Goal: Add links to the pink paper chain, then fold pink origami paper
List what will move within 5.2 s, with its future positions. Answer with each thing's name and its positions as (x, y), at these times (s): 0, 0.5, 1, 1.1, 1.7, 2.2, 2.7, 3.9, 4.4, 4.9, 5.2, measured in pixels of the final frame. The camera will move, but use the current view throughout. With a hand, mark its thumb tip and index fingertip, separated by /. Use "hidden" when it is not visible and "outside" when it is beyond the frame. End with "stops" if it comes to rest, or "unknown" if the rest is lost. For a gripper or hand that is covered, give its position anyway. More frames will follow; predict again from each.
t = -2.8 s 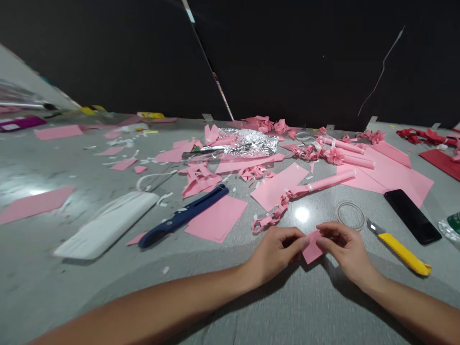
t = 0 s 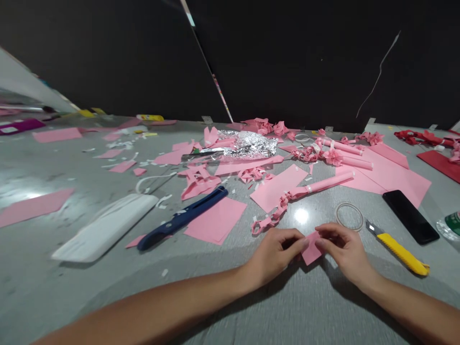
pink origami paper: (312, 249) (312, 250) (312, 248) (314, 246) (315, 248) (316, 239) (315, 237) (309, 241) (320, 239) (323, 242) (314, 235)
left hand: (310, 241)/(307, 256) (310, 240)/(306, 255) (310, 249)/(311, 250) (311, 251)/(311, 250) (311, 249)/(315, 249) (311, 242)/(316, 241) (315, 254)/(316, 245) (297, 226)/(294, 231) (298, 234)/(296, 218) (305, 251)/(317, 245) (302, 245)/(312, 242)
right hand: (315, 240)/(313, 235) (315, 240)/(313, 234) (312, 249)/(310, 255) (315, 248)/(312, 252) (318, 242)/(314, 251) (322, 231)/(318, 237) (322, 238)/(314, 222) (315, 244)/(312, 249) (320, 229)/(332, 247) (324, 232)/(320, 235) (321, 257)/(308, 227)

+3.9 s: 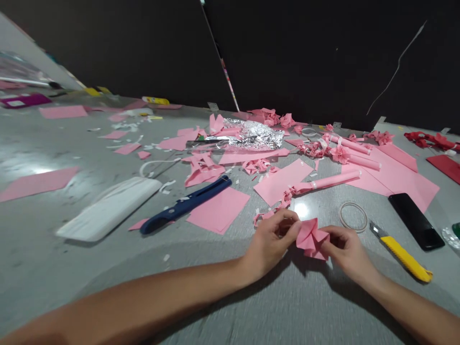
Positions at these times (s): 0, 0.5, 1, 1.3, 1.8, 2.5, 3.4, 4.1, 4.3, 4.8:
pink origami paper: (312, 239) (324, 237) (326, 240) (318, 233) (317, 235) (318, 237) (310, 231) (314, 241) (316, 238) (317, 236)
left hand: (301, 222)/(297, 227) (302, 231)/(301, 214) (307, 248)/(320, 243) (305, 242)/(315, 240) (311, 245)/(310, 222) (313, 240)/(314, 225) (310, 230)/(312, 232) (304, 222)/(308, 223) (307, 227)/(309, 227) (299, 219)/(305, 220)
right hand: (318, 242)/(314, 247) (325, 228)/(335, 246) (328, 230)/(323, 233) (325, 256)/(313, 225) (322, 237)/(321, 233) (320, 235)/(315, 243) (332, 238)/(316, 223) (321, 231)/(322, 241) (323, 229)/(322, 236) (329, 229)/(325, 223)

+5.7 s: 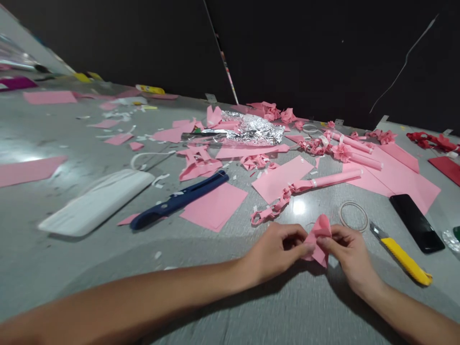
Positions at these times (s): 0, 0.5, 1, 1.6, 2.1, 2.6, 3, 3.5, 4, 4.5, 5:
pink origami paper: (318, 241) (319, 241) (322, 241) (321, 244) (318, 244) (319, 244) (319, 243) (319, 244) (317, 232) (315, 227) (311, 216)
left hand: (315, 244)/(311, 250) (315, 241)/(317, 238) (316, 243)/(315, 253) (313, 241)/(315, 252) (308, 238)/(308, 248) (312, 238)/(310, 252) (309, 236)/(306, 256) (306, 235)/(309, 250) (304, 228)/(303, 248) (304, 221)/(304, 236) (300, 211)/(299, 227)
right hand: (315, 239)/(314, 241) (314, 239)/(314, 243) (315, 238)/(319, 245) (315, 240)/(316, 243) (325, 232)/(325, 243) (326, 233)/(325, 242) (326, 234)/(324, 240) (338, 221)/(333, 232) (314, 241)/(312, 258) (309, 242)/(304, 253) (307, 244)/(306, 262)

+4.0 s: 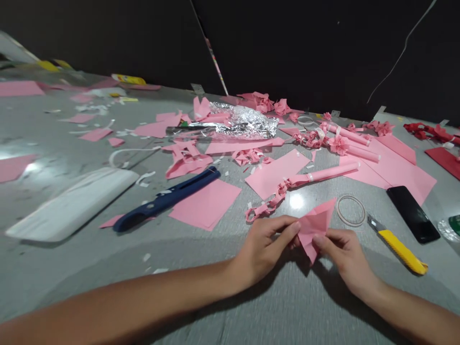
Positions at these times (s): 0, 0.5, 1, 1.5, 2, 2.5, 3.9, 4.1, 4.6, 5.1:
pink origami paper: (314, 228) (312, 223) (308, 212) (308, 218) (317, 238) (314, 242) (293, 228) (295, 221) (307, 225) (312, 221)
left hand: (300, 225)/(300, 245) (300, 218)/(300, 233) (296, 208)/(295, 224) (299, 213)/(297, 230) (307, 231)/(301, 253) (303, 231)/(300, 252) (299, 211)/(286, 228) (297, 208)/(283, 224) (303, 221)/(295, 236) (307, 224)/(307, 230)
right hand: (311, 238)/(309, 255) (305, 239)/(300, 250) (303, 242)/(303, 259) (309, 244)/(306, 253) (328, 224)/(327, 243) (337, 213)/(333, 221) (311, 240)/(312, 261) (316, 232)/(312, 246) (320, 228)/(318, 240) (323, 223)/(316, 218)

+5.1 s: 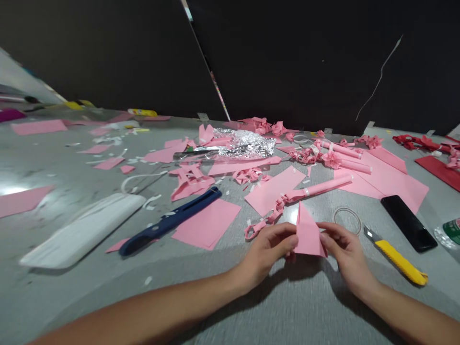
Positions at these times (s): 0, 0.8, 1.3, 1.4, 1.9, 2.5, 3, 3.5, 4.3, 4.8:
pink origami paper: (308, 234) (309, 241) (308, 238) (307, 237) (306, 246) (309, 263) (315, 253) (315, 252) (314, 258) (315, 257)
left hand: (301, 236)/(304, 243) (302, 245)/(294, 255) (293, 237)/(284, 245) (297, 237)/(295, 238) (290, 232)/(297, 232) (303, 246)/(304, 225) (309, 257)/(305, 271) (308, 255)/(304, 270) (305, 255)/(296, 282) (303, 252)/(295, 281)
right hand: (318, 235)/(312, 231) (317, 246)/(305, 242) (319, 238)/(312, 240) (318, 237)/(313, 242) (322, 239)/(316, 234) (303, 255)/(308, 268) (314, 245)/(308, 254) (315, 246)/(308, 259) (323, 237)/(322, 254) (323, 238)/(317, 252)

